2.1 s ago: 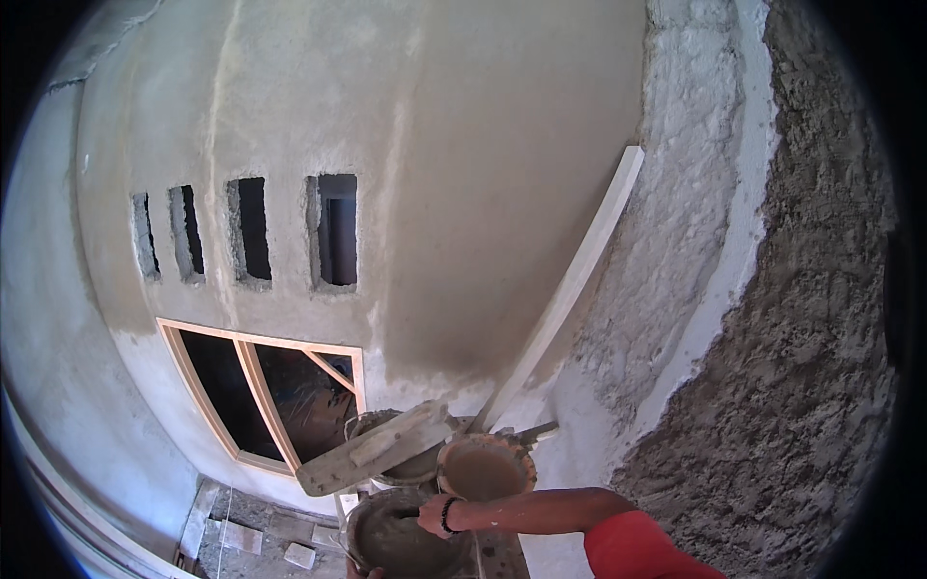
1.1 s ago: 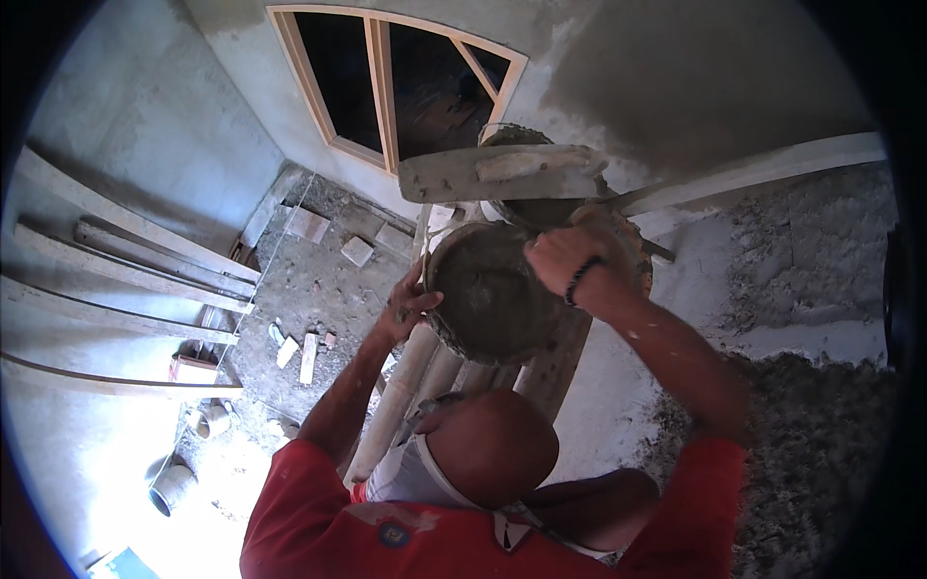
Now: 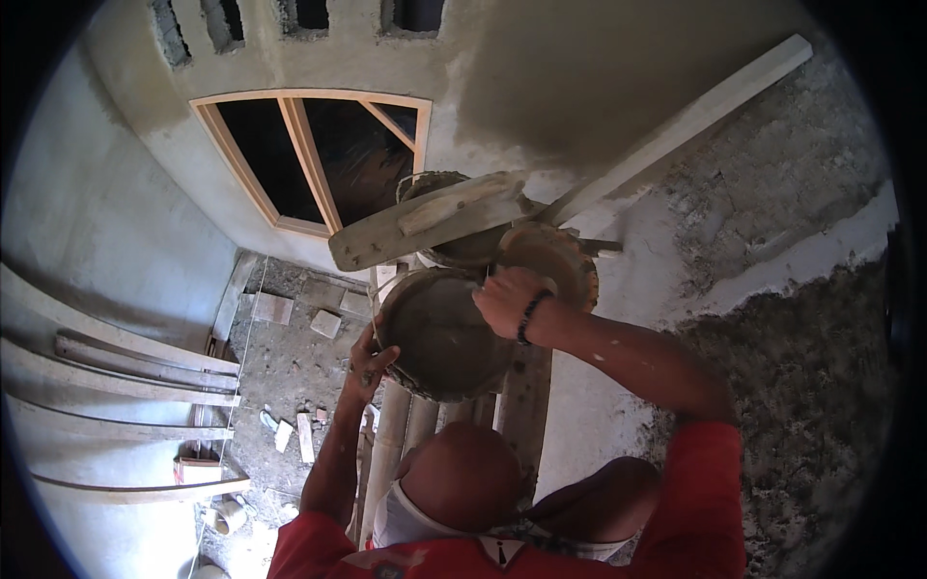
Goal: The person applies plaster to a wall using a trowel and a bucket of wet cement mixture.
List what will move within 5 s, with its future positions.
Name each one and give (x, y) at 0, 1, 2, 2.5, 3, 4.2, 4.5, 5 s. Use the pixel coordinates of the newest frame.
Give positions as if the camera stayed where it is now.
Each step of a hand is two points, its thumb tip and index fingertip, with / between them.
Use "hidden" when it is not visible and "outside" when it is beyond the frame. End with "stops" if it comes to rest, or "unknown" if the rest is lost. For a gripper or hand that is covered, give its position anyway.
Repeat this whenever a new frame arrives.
pointed trowel with wooden handle: (475, 297) (462, 323) (494, 353) (474, 315) (472, 345) (454, 300) (483, 326) (482, 346)
right hand: (492, 314)/(493, 313) (481, 334)/(486, 333) (499, 361)/(501, 358) (507, 333)/(503, 321) (492, 356)/(491, 351) (474, 315)/(478, 314) (502, 340)/(501, 336) (493, 356)/(492, 356)

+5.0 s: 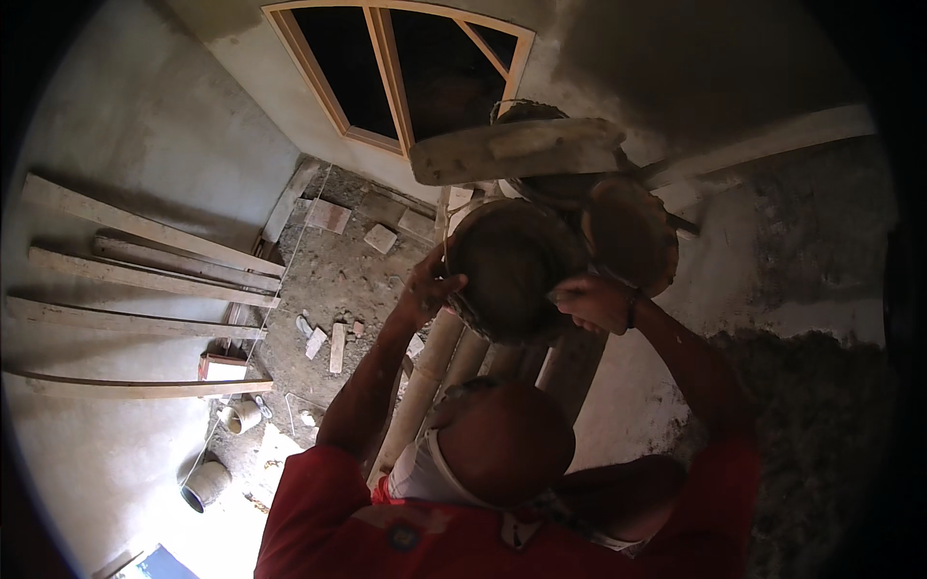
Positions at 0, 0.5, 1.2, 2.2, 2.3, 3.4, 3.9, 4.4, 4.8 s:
pointed trowel with wooden handle: (552, 294) (549, 289) (538, 272) (552, 288) (551, 291) (546, 278) (546, 275) (542, 254) (553, 301)
right hand: (562, 307)/(559, 307) (568, 304)/(566, 298) (561, 288)/(564, 286) (558, 301)/(560, 297) (558, 302)/(559, 299) (580, 298)/(585, 294) (561, 293)/(565, 289) (560, 282)/(560, 276) (562, 311)/(557, 305)

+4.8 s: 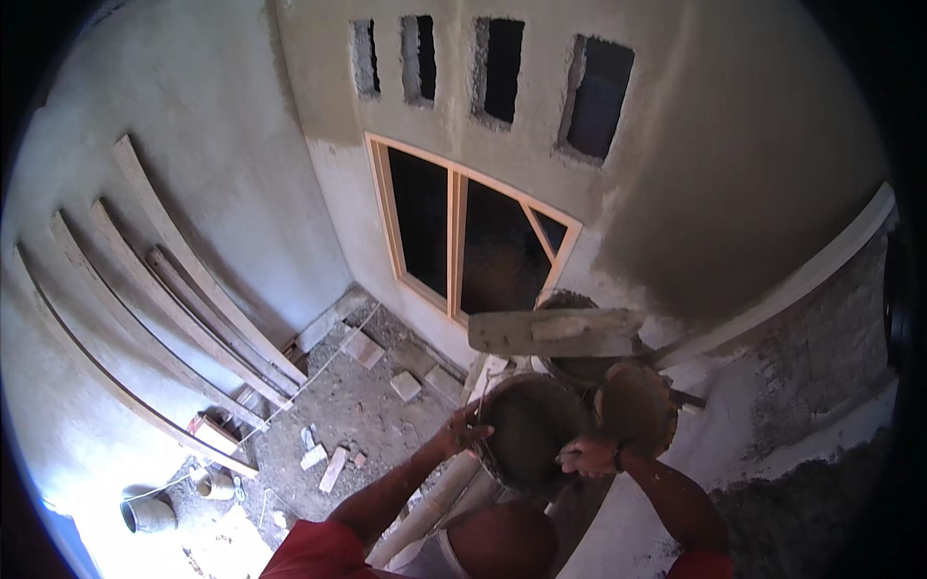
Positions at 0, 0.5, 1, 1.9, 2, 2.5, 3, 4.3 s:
pointed trowel with wooden handle: (558, 459) (548, 426) (571, 410) (553, 460) (558, 458) (574, 402) (519, 429) (549, 459)
right hand: (564, 467)/(561, 462) (571, 450)/(571, 444) (581, 425)/(582, 421) (558, 469)/(554, 465) (565, 467)/(562, 459) (593, 421)/(593, 416) (534, 443)/(540, 446) (553, 468)/(553, 470)

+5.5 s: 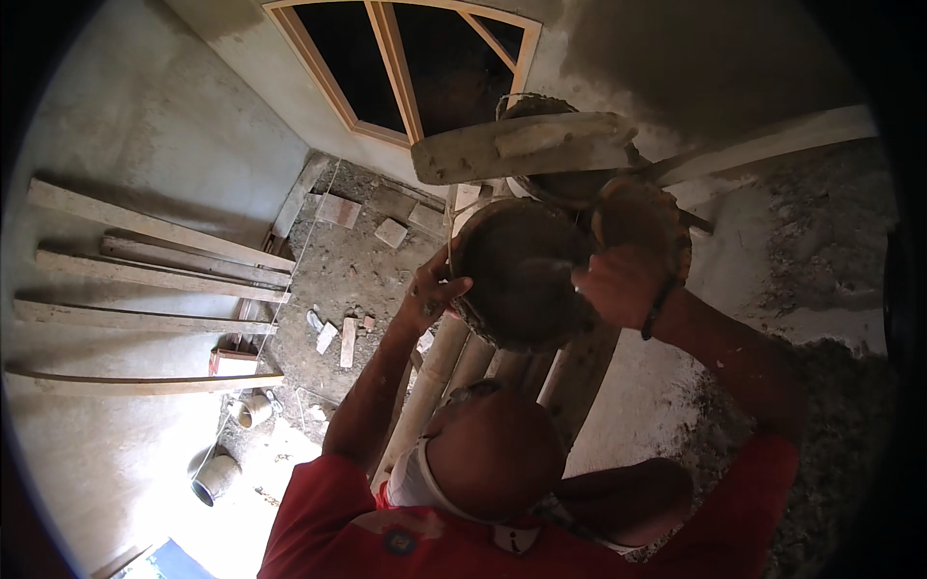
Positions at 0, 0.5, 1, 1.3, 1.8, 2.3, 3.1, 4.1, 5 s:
dark bucket of wet cement: (523, 274) (523, 275) (524, 273) (524, 272) (527, 275) (536, 279) (506, 297) (489, 366) (760, 396)
pointed trowel with wooden handle: (555, 271) (552, 294) (554, 267) (548, 269) (547, 278) (567, 285) outside outside outside
left hand: (473, 282)/(460, 240) (474, 281)/(459, 237) (470, 284)/(458, 238) (472, 283)/(462, 239) (472, 283)/(458, 239) (482, 269)/(463, 228) (479, 253)/(471, 260) (590, 238)/(563, 239) (804, 340)/(807, 335)
right hand: (588, 290)/(589, 285) (563, 312)/(565, 309) (583, 300)/(576, 284) (570, 306)/(568, 296) (571, 314)/(576, 313) (596, 330)/(593, 310) outside outside outside

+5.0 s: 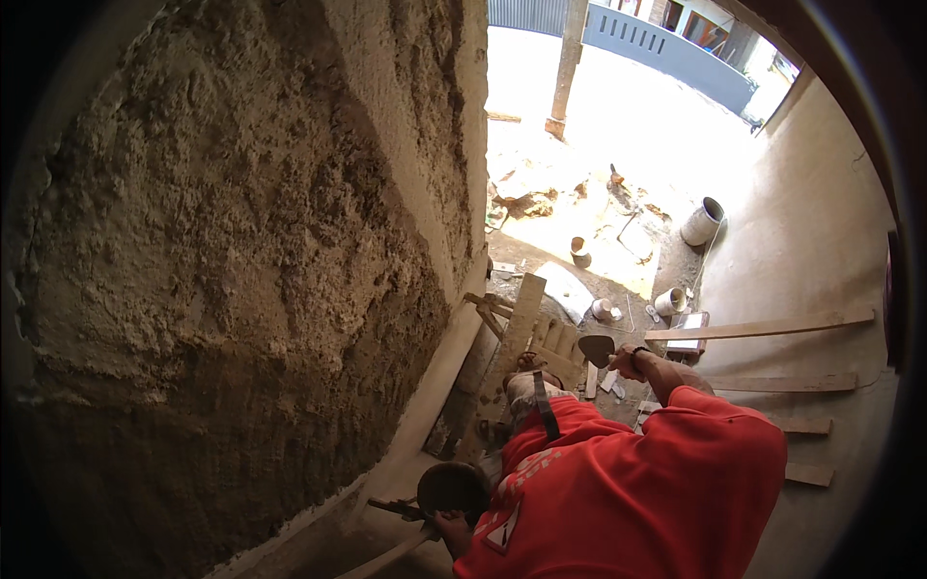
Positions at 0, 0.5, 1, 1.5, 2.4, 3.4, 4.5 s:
dark bucket of wet cement: (453, 494) (451, 430) (480, 381) (479, 354) (477, 354) (376, 394) (383, 447)
pointed trowel with wooden handle: (600, 352) (635, 350) (641, 331) (470, 310) (359, 289) (393, 523) (385, 427)
left hand: (433, 511)/(441, 516) (430, 443)/(438, 449) (464, 388)/(470, 395) (477, 352)/(484, 356) (455, 401)/(466, 386) (381, 445)/(371, 401) (381, 523)/(353, 484)
right hand: (609, 367)/(617, 370) (644, 368)/(649, 372) (649, 355)/(654, 354) (512, 340)/(507, 340) (467, 338)/(440, 330) (495, 481)/(466, 483) (400, 386)/(370, 381)

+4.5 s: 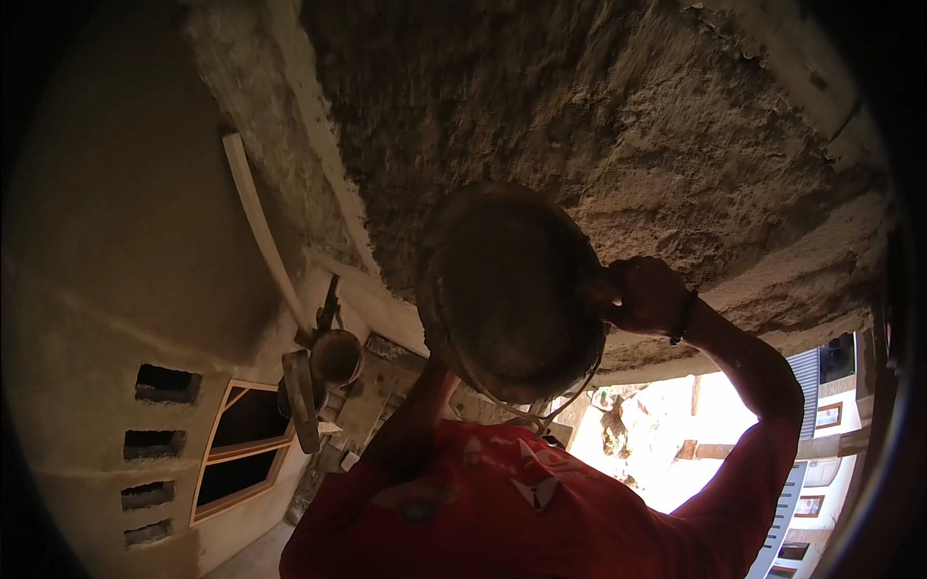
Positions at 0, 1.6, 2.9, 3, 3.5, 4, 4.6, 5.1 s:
dark bucket of wet cement: (510, 294) (459, 331) (509, 307) (512, 306) (480, 317) (485, 304) (512, 290) (491, 287)
pointed trowel with wooden handle: (550, 297) (545, 229) (543, 307) (548, 290) (558, 212) (675, 98) (553, 287) (539, 261)
left hand: (425, 286)/(462, 262) (394, 338)/(424, 301) (417, 325)/(449, 289) (416, 326)/(448, 290) (393, 344)/(421, 303) (401, 340)/(430, 299) (416, 317)/(449, 279) (394, 322)/(426, 280)
right hand: (596, 310)/(593, 286) (687, 247)/(670, 217) (623, 314)/(617, 293) (629, 306)/(626, 284) (714, 227)/(700, 189) (735, 137)/(723, 128) (616, 309)/(601, 292) (626, 267)/(619, 246)

